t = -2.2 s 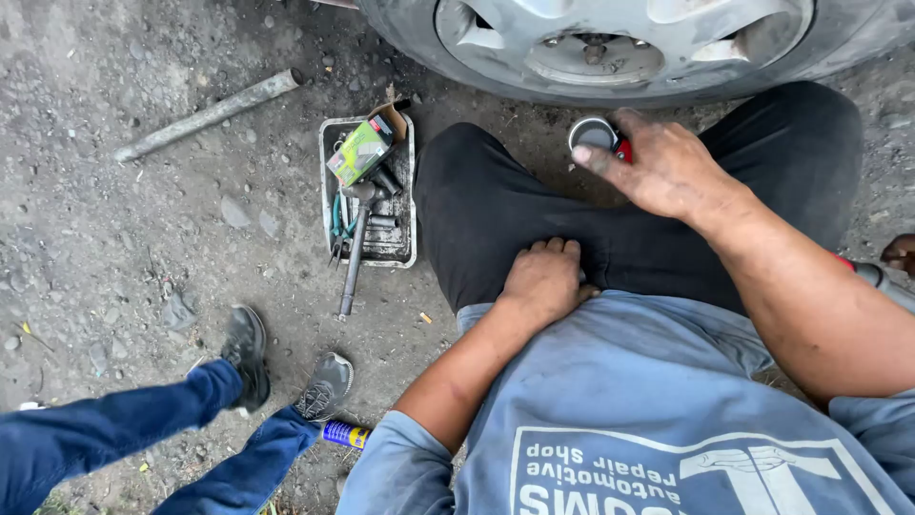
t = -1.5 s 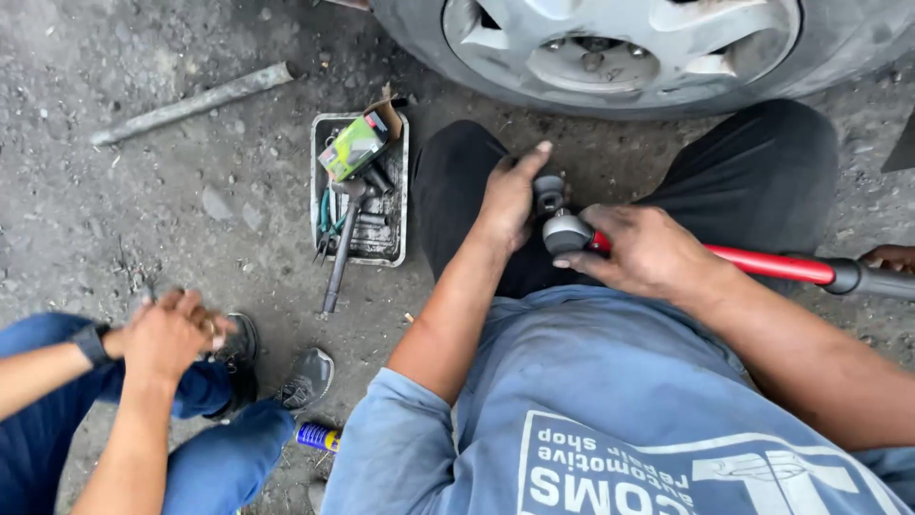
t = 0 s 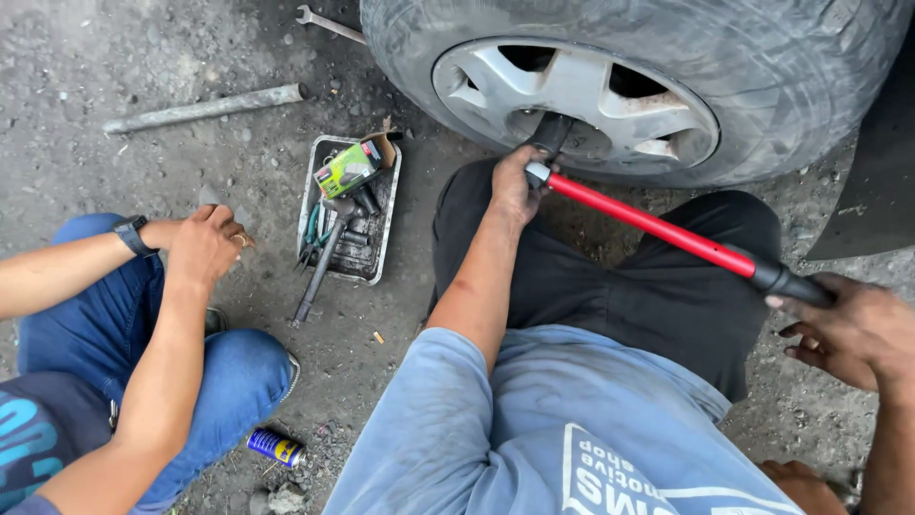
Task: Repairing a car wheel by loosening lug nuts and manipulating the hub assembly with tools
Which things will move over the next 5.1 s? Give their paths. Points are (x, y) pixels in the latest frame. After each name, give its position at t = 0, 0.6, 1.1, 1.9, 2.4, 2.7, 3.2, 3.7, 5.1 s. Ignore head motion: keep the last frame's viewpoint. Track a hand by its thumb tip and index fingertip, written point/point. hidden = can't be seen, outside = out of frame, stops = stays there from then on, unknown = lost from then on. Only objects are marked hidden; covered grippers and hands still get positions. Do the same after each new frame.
red-handled ratchet wrench: (679, 237) (728, 217) (672, 320) (691, 320) (700, 319) (717, 252) (724, 227) (730, 215) (743, 217)
large black socket: (550, 134) (556, 135) (542, 219) (545, 216) (546, 223) (556, 145) (555, 124) stops
left hand: (543, 150)/(549, 151) (547, 153)/(549, 150) (545, 232)/(527, 229) (559, 106)/(566, 115) (581, 140)/(559, 143) (573, 162)/(545, 136) (569, 127)/(555, 112) stops
right hand: (795, 348)/(766, 292) (788, 354)/(776, 339) (801, 376)/(795, 352) (777, 377)/(763, 322) (785, 364)/(775, 315) (791, 300)/(780, 254) (808, 273)/(801, 229) (847, 263)/(833, 214) outside

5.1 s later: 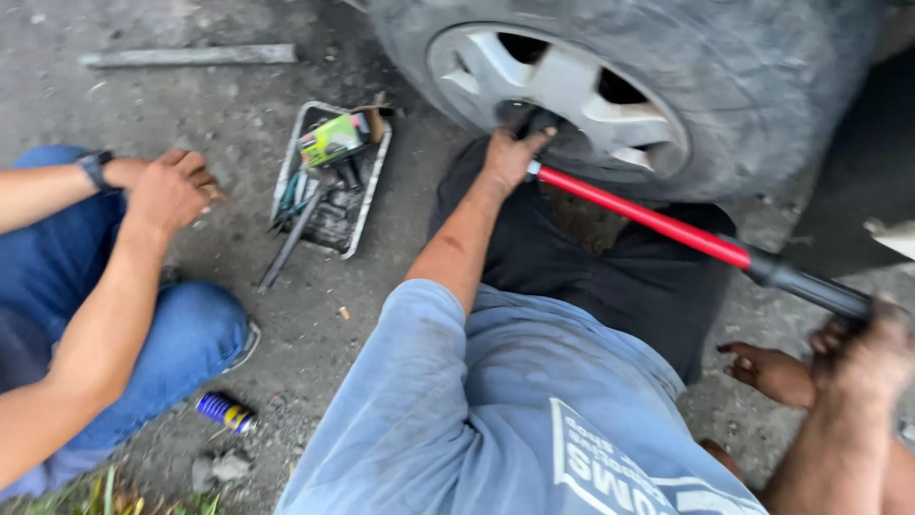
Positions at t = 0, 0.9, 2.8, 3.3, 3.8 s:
red-handled ratchet wrench: (701, 240) (642, 291) (271, 166) (236, 194) (236, 194)
large black socket: (539, 126) (521, 168) (370, 179) (343, 184) (343, 184)
left hand: (555, 137)/(544, 114) (527, 184)/(510, 158) (336, 210)/(333, 207) (319, 149)/(321, 101) (311, 157)/(298, 105)
right hand: (887, 303)/(871, 331) (788, 364)/(782, 349) unknown

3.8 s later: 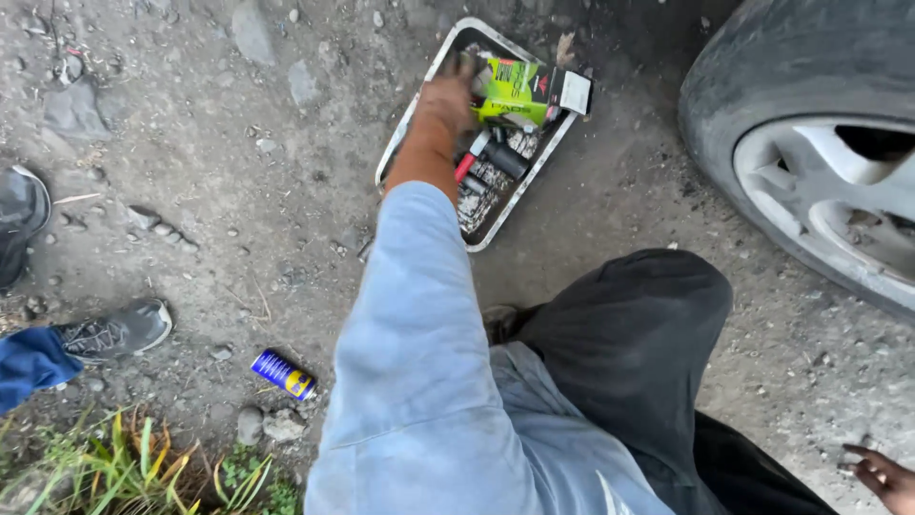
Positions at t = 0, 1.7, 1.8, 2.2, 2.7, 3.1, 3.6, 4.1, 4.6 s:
green cardboard box: (518, 92) (367, 83) stops
left hand: (469, 127)/(472, 42) (490, 160)/(484, 148) (503, 147)/(488, 138) (553, 143)/(544, 134) (829, 296)/(857, 288) (794, 238)/(806, 220) (793, 247)/(796, 230) (792, 251)/(794, 237) (785, 250)/(792, 237)

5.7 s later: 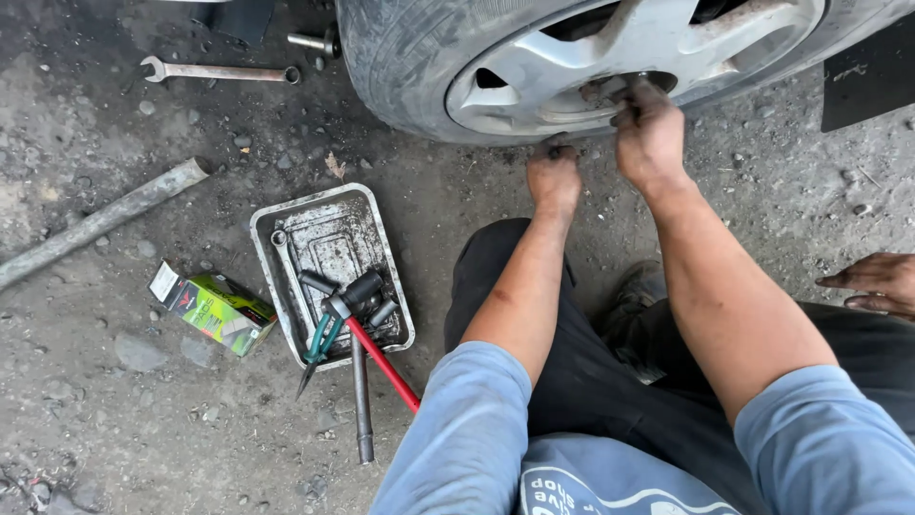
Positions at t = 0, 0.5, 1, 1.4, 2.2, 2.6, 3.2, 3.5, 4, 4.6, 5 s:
teal-handled needle-nose pliers: (317, 348) (317, 348) (321, 321) (285, 319) (634, 151) (635, 142) (615, 144) (624, 149) (636, 127) (644, 125) (682, 139)
left hand: (564, 147)/(568, 144) (345, 321)/(342, 323) (326, 349)/(308, 343) (301, 345)/(275, 334) (574, 195)/(555, 183) (583, 115)/(581, 110) (576, 100)/(577, 97) (577, 106)/(581, 105) (600, 102)/(594, 93) (598, 101)/(594, 98) (626, 117)/(621, 111)
right hand: (631, 105)/(620, 86) (588, 190)/(587, 183) (595, 205)/(594, 193) (555, 250)/(555, 230) (618, 198)/(651, 177) (615, 185)/(644, 165) (610, 194)/(640, 163) (630, 181)/(648, 159) (647, 164)/(649, 144) (661, 167)/(662, 155) (709, 174)/(711, 180)

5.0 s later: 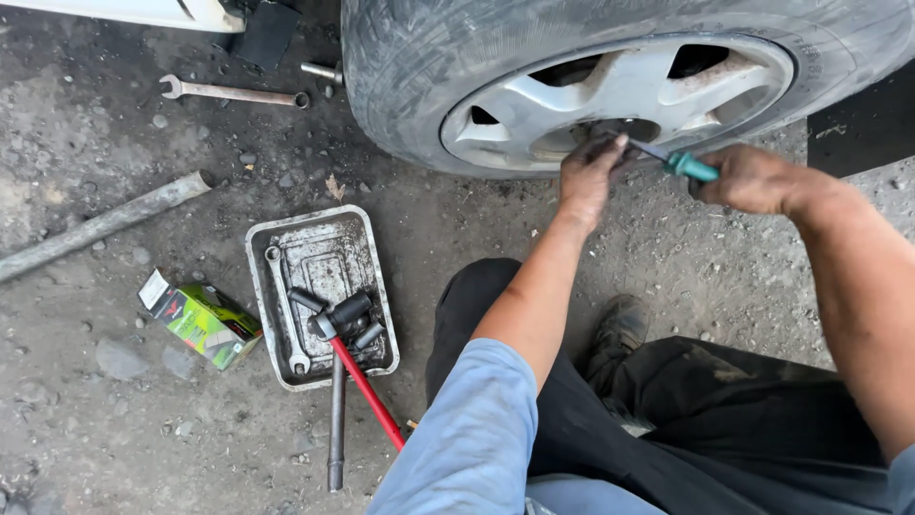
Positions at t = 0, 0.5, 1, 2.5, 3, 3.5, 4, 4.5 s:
teal-handled needle-nose pliers: (675, 162) (639, 154) (630, 156) (586, 175) (635, 148) (634, 138) stops
left hand: (623, 141)/(619, 135) (592, 129)/(590, 128) (592, 131)/(592, 129) (602, 157)/(585, 148) (613, 132)/(611, 138) (615, 128)/(615, 124) (616, 129)/(614, 127) (613, 125)/(606, 128)
right hand: (701, 197)/(703, 203) (641, 196)/(643, 179) (623, 184)/(639, 182) (575, 238)/(569, 213) (645, 186)/(648, 158) (644, 169)/(652, 148) (633, 167)/(649, 166) (633, 172)/(657, 175)

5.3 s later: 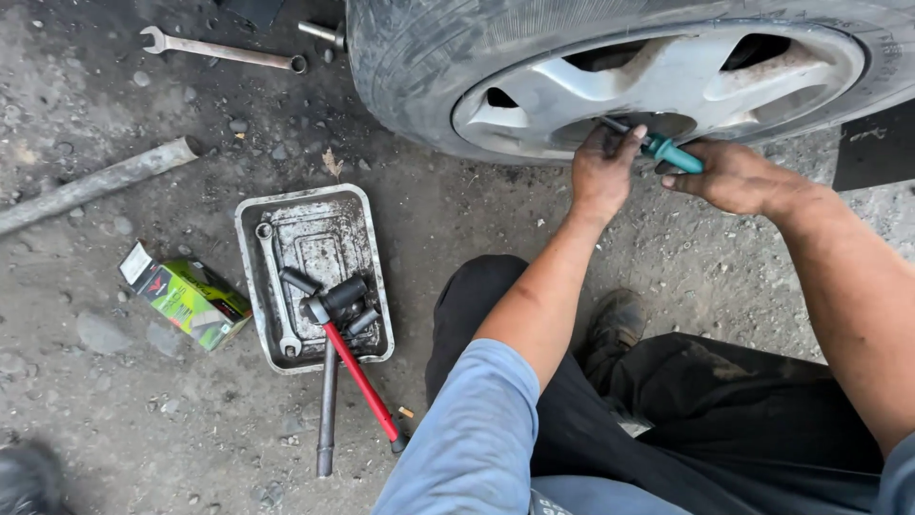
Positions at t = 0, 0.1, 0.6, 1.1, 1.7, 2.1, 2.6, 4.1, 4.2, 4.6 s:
teal-handled needle-nose pliers: (656, 146) (661, 147) (657, 164) (671, 164) (635, 192) (654, 187) (643, 166) (638, 173) (638, 177) (619, 189)
left hand: (643, 129)/(638, 132) (644, 129)/(640, 128) (650, 142)/(641, 148) (578, 148)/(592, 137) (563, 145)/(579, 140) (563, 144)/(581, 137) (568, 142)/(584, 139) (643, 136)/(626, 147) (641, 139)/(622, 145) (637, 145)/(611, 142)
right hand: (663, 181)/(665, 171) (660, 179)/(666, 170) (660, 213)/(665, 203) (660, 204)/(703, 172) (599, 204)/(625, 197) (618, 200)/(653, 197) (620, 211)/(650, 184) (653, 225)/(648, 212) (654, 228)/(645, 209) (611, 245)/(600, 213)

